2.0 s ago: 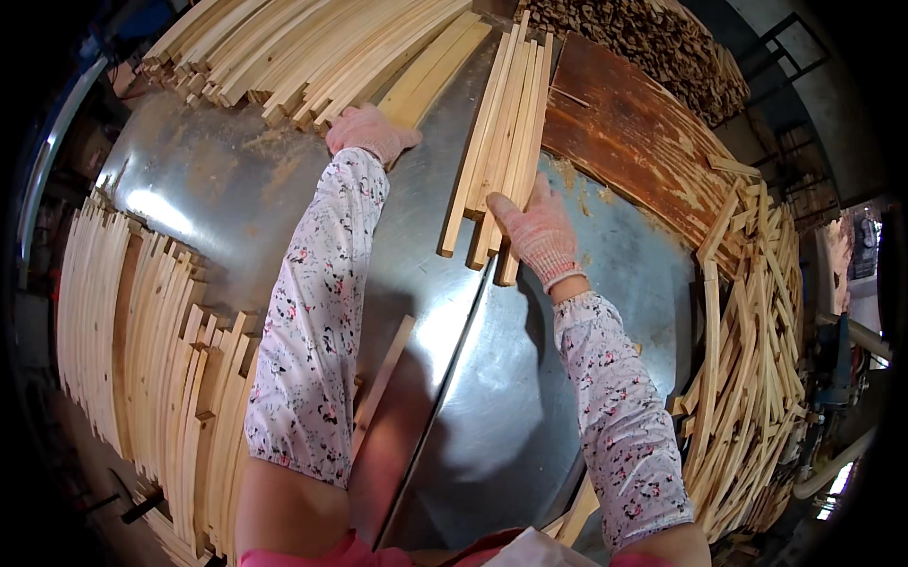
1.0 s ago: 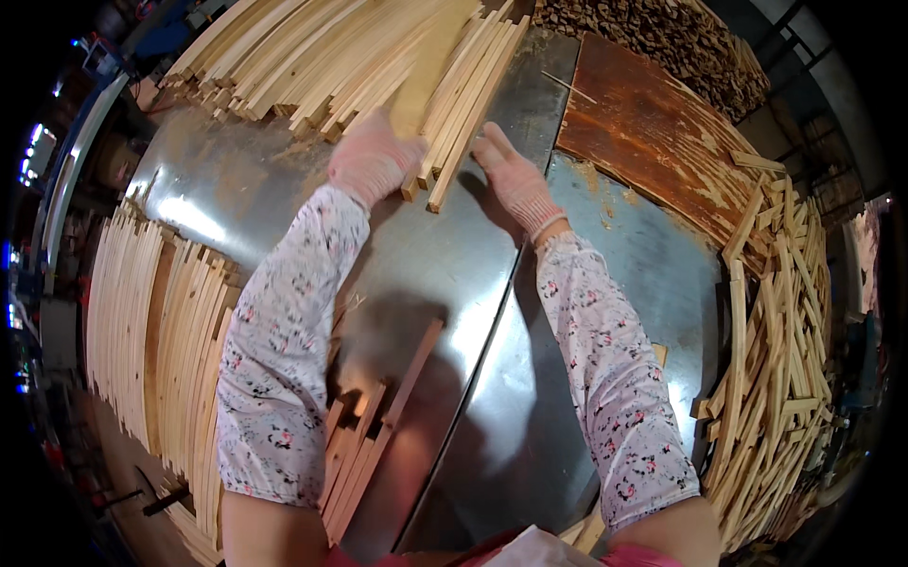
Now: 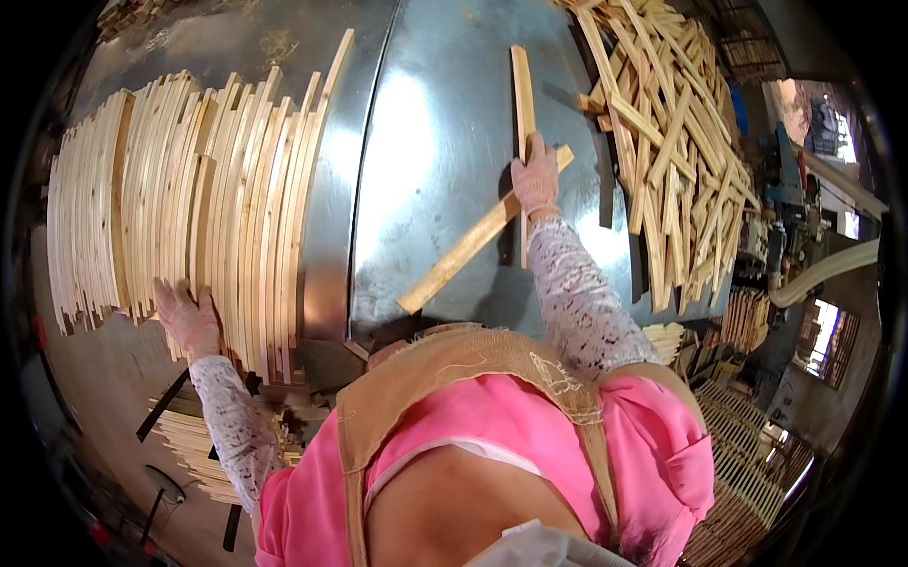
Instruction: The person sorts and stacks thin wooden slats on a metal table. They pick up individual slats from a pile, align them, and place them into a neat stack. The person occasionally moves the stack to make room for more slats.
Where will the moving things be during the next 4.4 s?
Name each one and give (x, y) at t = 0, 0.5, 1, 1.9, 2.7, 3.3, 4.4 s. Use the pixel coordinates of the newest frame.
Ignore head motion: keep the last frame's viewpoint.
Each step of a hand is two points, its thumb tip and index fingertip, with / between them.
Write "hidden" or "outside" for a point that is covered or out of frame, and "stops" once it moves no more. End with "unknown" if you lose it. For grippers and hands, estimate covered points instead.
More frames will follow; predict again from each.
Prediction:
wooden slat: (526, 149) (306, 237) hidden hidden hidden hidden hidden
few wooden slats: hidden hidden hidden hidden (77, 222) (169, 295) (274, 187)
left hand: (205, 293)/(177, 281) (228, 271)/(177, 234) (211, 323)/(166, 305) (285, 360)/(294, 348) (259, 358)/(265, 358) (165, 375)/(142, 355) (278, 265)/(257, 236)
right hand: (513, 165)/(537, 137) (389, 229)/(376, 200) (515, 224)/(499, 200) (310, 245)/(306, 212) (156, 296)/(102, 248) (191, 297)/(130, 257) (307, 81)/(284, 103)

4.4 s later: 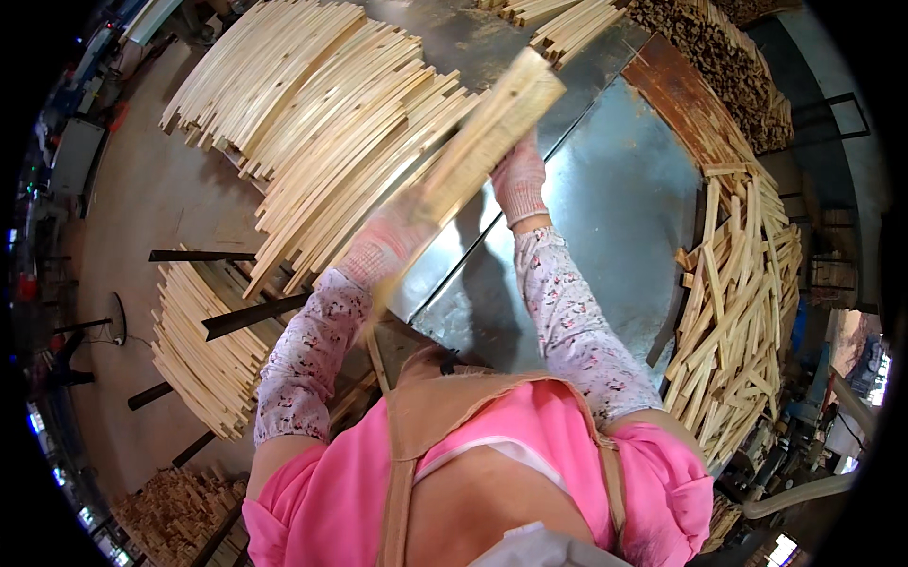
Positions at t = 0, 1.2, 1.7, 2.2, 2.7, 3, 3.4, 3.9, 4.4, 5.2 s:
small bunch of wooden slats: hidden (672, 311) (663, 278) (632, 267) (603, 267) (608, 275) (478, 204) (475, 226) hidden hidden
wooden slat: hidden (721, 278) (721, 278) (693, 247) (626, 276) hidden hidden hidden hidden hidden
wooden slat: hidden hidden (706, 250) (706, 250) (706, 250) (706, 250) (699, 235) (613, 257) (622, 260) (648, 247)
wooden slat: hidden hidden hidden hidden hidden hidden hidden hidden (737, 318) (607, 49)
left hand: (432, 218)/(424, 189) (641, 332)/(631, 332) (644, 302)/(638, 285) (610, 282)/(605, 281) (563, 273)/(573, 282) (575, 292)/(589, 305) (426, 289)/(405, 254) (534, 303)/(528, 285) (571, 320)/(571, 310) (598, 66)/(583, 48)
right hand: (536, 119)/(505, 120) (675, 333)/(697, 323) (664, 265)/(660, 260) (669, 296)/(683, 283) (588, 314)/(590, 295) (637, 282)/(641, 271) (682, 291)/(693, 277) (582, 311)/(572, 304) (719, 317)/(729, 318) (596, 351)/(615, 324)

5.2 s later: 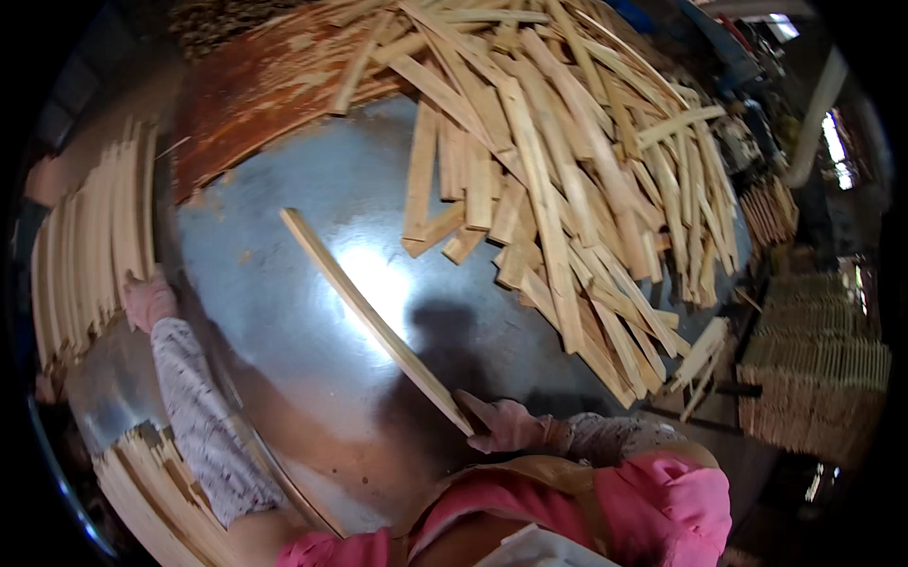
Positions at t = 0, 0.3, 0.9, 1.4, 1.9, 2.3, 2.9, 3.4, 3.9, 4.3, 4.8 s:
wooden slat: (372, 323) (370, 321) (427, 347) (281, 488) (300, 524) hidden hidden hidden hidden hidden hidden
wooden slat: (148, 206) (146, 225) (146, 225) (146, 225) (146, 225) hidden hidden hidden hidden hidden hidden
wooden slat: hidden hidden hidden (476, 198) (446, 201) (382, 275) (302, 524) hidden hidden hidden hidden
wooden slat: hidden hidden hidden hidden (451, 89) (439, 92) (305, 428) (304, 523) hidden hidden hidden
wooden slat: hidden hidden hidden hidden hidden hidden hidden hidden (602, 305) (526, 397) (318, 510)
small bunch of wooden slats: hidden hidden hidden hidden hidden hidden hidden (577, 339) (577, 339) (560, 353) (472, 408)
left hand: (148, 267)/(130, 276) (389, 351)/(395, 340) (454, 375)/(454, 366) (340, 550)/(308, 557) (471, 292)/(436, 281) (431, 395)/(418, 396) (340, 524)/(308, 523) outside (435, 454)/(412, 436) (519, 406)/(508, 404) (370, 512)/(342, 507)
right hand: (474, 440)/(461, 389) (444, 408)/(430, 366) (471, 329)/(459, 304) (459, 151)/(468, 116) (468, 222)/(468, 208) (460, 124)/(472, 117) (380, 485)/(381, 469) (459, 481)/(449, 458) (612, 351)/(620, 331) (578, 398)/(596, 349) (500, 441)/(511, 390)

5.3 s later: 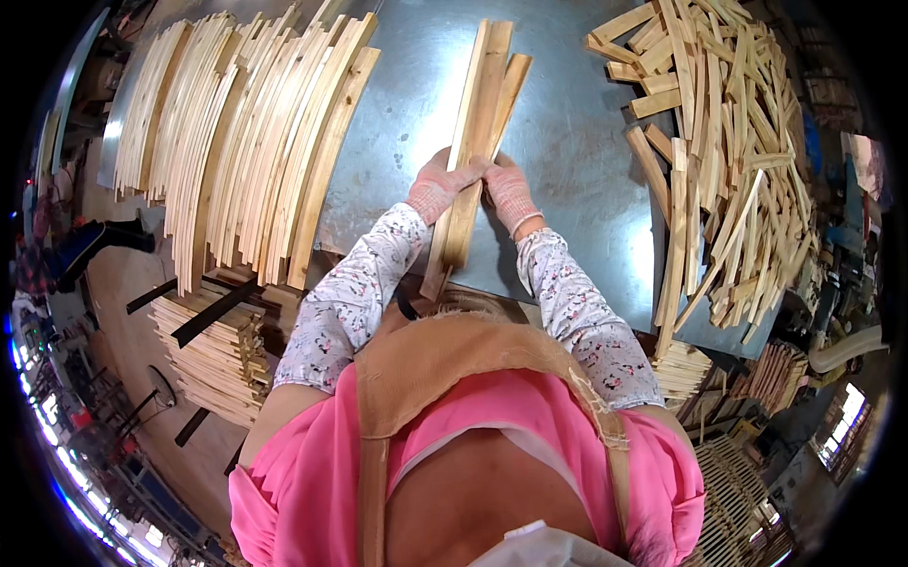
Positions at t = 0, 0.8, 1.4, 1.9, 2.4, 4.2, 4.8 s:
small bunch of wooden slats: (472, 149) (365, 137) (331, 144) (323, 156) hidden hidden hidden
wooden slat: (497, 135) (496, 183) (555, 159) hidden hidden hidden hidden
pair of wooden slats: hidden hidden hidden (701, 84) (678, 145) (581, 65) (416, 130)
left hand: (486, 172)/(452, 146) (345, 220)/(319, 204) (318, 227)/(286, 193) (368, 211)/(336, 172) (585, 182)/(571, 162) (558, 96)/(559, 111) (375, 220)/(357, 193)
right hand: (475, 158)/(477, 154) (487, 221)/(475, 215) (547, 226)/(546, 215) (694, 136)/(715, 135) (657, 161)/(646, 155) (640, 76)/(642, 75) (662, 67)/(682, 60)

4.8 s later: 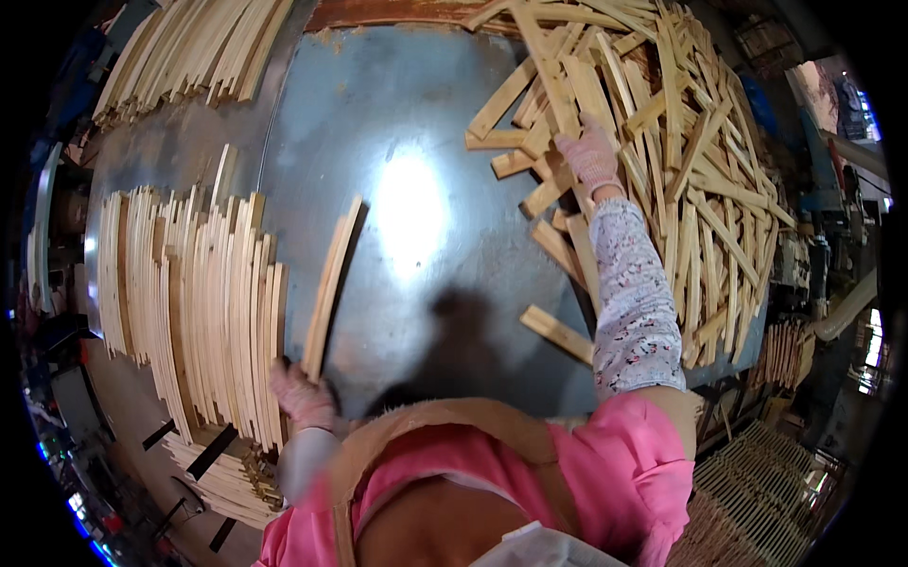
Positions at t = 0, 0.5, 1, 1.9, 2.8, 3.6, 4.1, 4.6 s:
pair of wooden slats: (328, 291) (290, 318) hidden hidden hidden hidden hidden hidden
knotty wooden slat: (553, 85) (504, 377) (677, 429) hidden hidden hidden hidden hidden
wooden slat: (565, 337) (565, 337) (565, 337) (580, 361) (292, 342) hidden hidden hidden
wooden slat: hidden hidden (613, 332) (613, 332) (570, 317) (390, 328) hidden hidden
pale wooden slat: hidden hidden hidden hidden (565, 297) (448, 252) (374, 289) hidden
wooden slat: hidden hidden hidden hidden (574, 314) (574, 314) (574, 314) (548, 284)
left hand: (318, 371)/(296, 352) (414, 376)/(408, 337) (605, 436)/(623, 414) (553, 361)/(576, 343) (349, 366)/(327, 342) (423, 356)/(421, 337) (379, 345)/(363, 320) (256, 420)/(248, 423)
right hand: (565, 138)/(589, 116) (589, 395)/(603, 367) (656, 426)/(653, 423) (639, 432)/(631, 436) (569, 365)/(588, 333) (460, 319)/(456, 308) (537, 301)/(550, 273) (548, 260)/(558, 244)

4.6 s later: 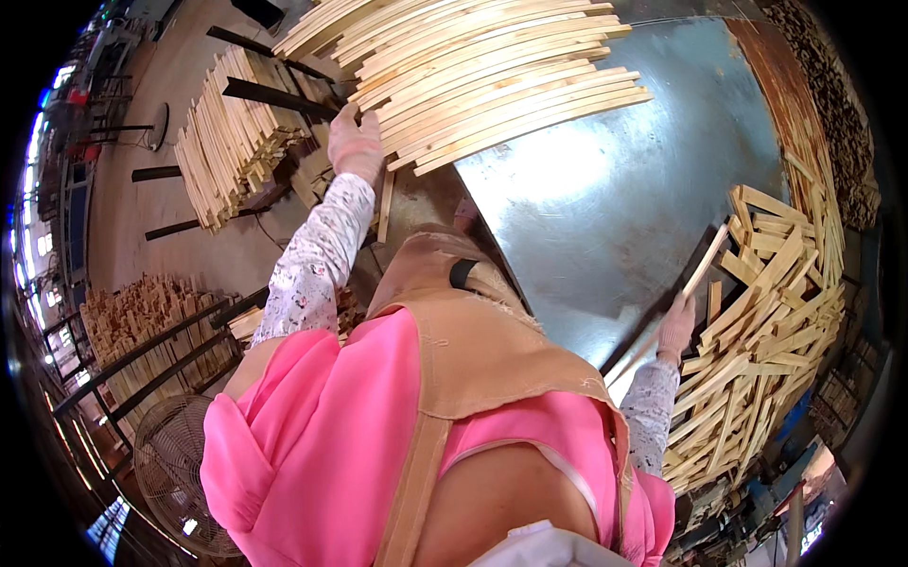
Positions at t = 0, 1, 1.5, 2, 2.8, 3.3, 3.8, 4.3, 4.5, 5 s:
wooden slat: hidden (450, 68) outside (440, 33) (577, 120) (473, 7) outside hidden hidden hidden
long pale wooden slat: hidden hidden hidden (621, 109) (621, 118) (600, 211) (639, 327) (546, 504) (517, 491) hidden
left hand: (371, 112)/(352, 107) (368, 101)/(385, 117) (377, 105)/(389, 113) (426, 103)/(408, 61) (519, 61)/(570, 45) (455, 17)/(451, 14) (399, 8)/outside (608, 236)/(632, 214) (619, 328)/(650, 325) (577, 364)/(604, 353)
right hand: (683, 293)/(688, 294) (465, 75)/(456, 36) (465, 2)/outside (642, 51)/(633, 63) (610, 149)/(588, 132) (603, 231)/(583, 215) (609, 355)/(623, 332) (548, 501)/(548, 502) (518, 490)/(515, 488) (539, 459)/(536, 457)

